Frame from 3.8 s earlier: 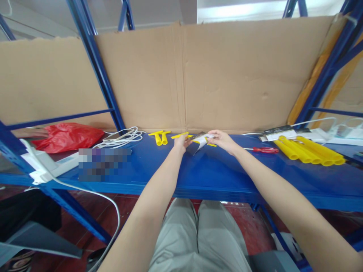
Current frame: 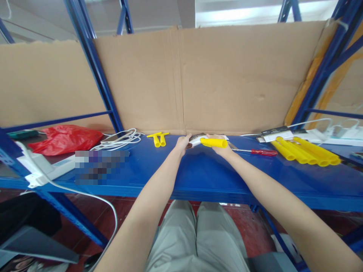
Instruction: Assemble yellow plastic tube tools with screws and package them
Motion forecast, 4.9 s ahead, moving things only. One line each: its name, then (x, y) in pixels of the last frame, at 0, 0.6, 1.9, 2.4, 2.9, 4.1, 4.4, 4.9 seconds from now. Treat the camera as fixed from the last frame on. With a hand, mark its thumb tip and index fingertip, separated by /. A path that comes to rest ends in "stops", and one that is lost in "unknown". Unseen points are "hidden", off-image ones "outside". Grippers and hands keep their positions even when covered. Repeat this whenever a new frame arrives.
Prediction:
yellow plastic scraper: (211, 143) (215, 146) (212, 151) (212, 156) (215, 157) (212, 157) (211, 158) (206, 155)
left hand: (192, 133)/(194, 136) (193, 136)/(192, 139) (197, 138)/(199, 136) (199, 140)/(199, 138) (199, 142)/(200, 140) (200, 138)/(203, 141) (200, 140)/(204, 143) (194, 140)/(198, 138)

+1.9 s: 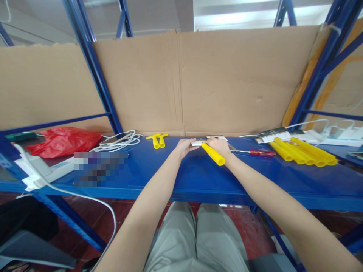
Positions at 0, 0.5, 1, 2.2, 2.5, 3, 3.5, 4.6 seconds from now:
yellow plastic scraper: (211, 152) (211, 157) (214, 158) (211, 158) (210, 159) (205, 157) (202, 157) (208, 155)
left hand: (196, 139)/(198, 138) (198, 141)/(198, 139) (198, 143)/(199, 141) (199, 140)/(202, 142) (199, 142)/(203, 144) (193, 141)/(197, 139) (189, 141)/(192, 139) (189, 137)/(191, 137)
right hand: (209, 141)/(209, 143) (208, 141)/(205, 139) (207, 143)/(202, 140) (209, 145)/(207, 141) (210, 144)/(208, 142) (198, 150)/(191, 142) (199, 152)/(190, 147) (200, 147)/(196, 138)

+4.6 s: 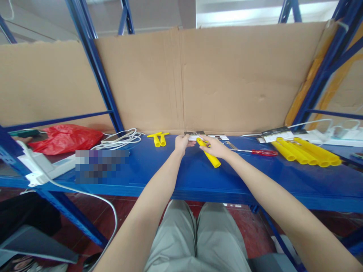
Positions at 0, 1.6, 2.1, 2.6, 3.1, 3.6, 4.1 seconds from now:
yellow plastic scraper: (209, 153) (308, 121) (304, 136) hidden hidden hidden hidden
black and white packaging card: (194, 136) (274, 120) (292, 124) (289, 131) (286, 132) hidden hidden
right hand: (201, 146)/(197, 136) (289, 103)/(289, 105) (294, 136)/(287, 133) (293, 143)/(283, 139) (287, 140)/(284, 143) unknown

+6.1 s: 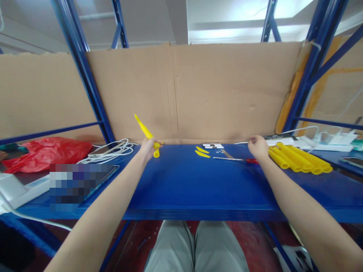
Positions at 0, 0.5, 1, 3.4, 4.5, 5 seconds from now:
yellow plastic scraper: (146, 131) (165, 140) (182, 151) (176, 161) stops
metal scraper blade: (226, 154) (226, 154) (226, 154) (227, 155) (201, 149) (197, 155)
left hand: (158, 142)/(154, 136) (170, 139)/(168, 137) (182, 155)/(182, 150) (182, 160)/(184, 154) (187, 158)/(191, 152) (188, 159)/(193, 151)
right hand: (250, 141)/(247, 138) (249, 141)/(247, 138) (245, 142)/(242, 139) (220, 149)/(228, 152) (200, 150)/(206, 153) (194, 153)/(202, 156)

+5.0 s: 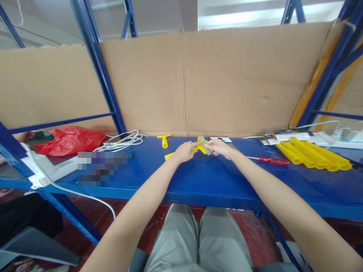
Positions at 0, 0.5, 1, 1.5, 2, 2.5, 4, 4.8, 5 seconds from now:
metal scraper blade: (205, 146) (205, 146) (205, 147) (206, 148) (206, 148) (208, 149) (205, 153) stops
curved yellow clamp plate: (209, 147) (209, 147) (209, 147) (209, 147) (209, 147) (209, 147) (209, 147) (211, 143) (216, 141)
left hand: (196, 150)/(201, 143) (195, 151)/(203, 142) (195, 151)/(204, 146) (195, 152)/(206, 147) (196, 152)/(206, 147) (198, 153)/(206, 147) (197, 156)/(203, 154) (198, 156)/(201, 155) (198, 156)/(204, 152)
right hand: (202, 145)/(210, 148) (201, 145)/(209, 148) (203, 152)/(209, 154) (204, 154)/(209, 156) (204, 154)/(212, 156) (205, 150)/(212, 154) (212, 148)/(213, 150) (215, 140)/(216, 143) (217, 134)/(217, 137)

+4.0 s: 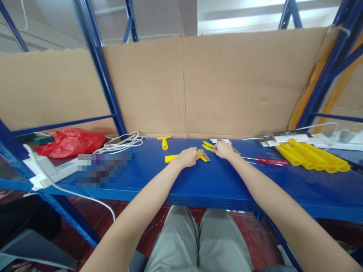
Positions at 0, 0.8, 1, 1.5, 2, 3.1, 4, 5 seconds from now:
metal scraper blade: (205, 155) (205, 155) (205, 156) (207, 158) hidden (215, 156) (214, 157) hidden
curved yellow clamp plate: (208, 148) (211, 144) (216, 143) (210, 153) (208, 156) (211, 154) (209, 156) (200, 144)
left hand: (197, 158)/(203, 155) (198, 158)/(201, 157) (198, 158)/(204, 154) (199, 159)/(204, 148) (199, 160)/(206, 153) (203, 154)/(208, 153) (203, 156)/(209, 151) (196, 147)/(200, 142)
right hand: (212, 149)/(213, 152) (215, 141)/(216, 144) (216, 135)/(217, 139) (209, 151)/(209, 152) (206, 153)/(204, 149) (208, 147)/(209, 147) (208, 147)/(208, 148) (229, 144)/(225, 146)

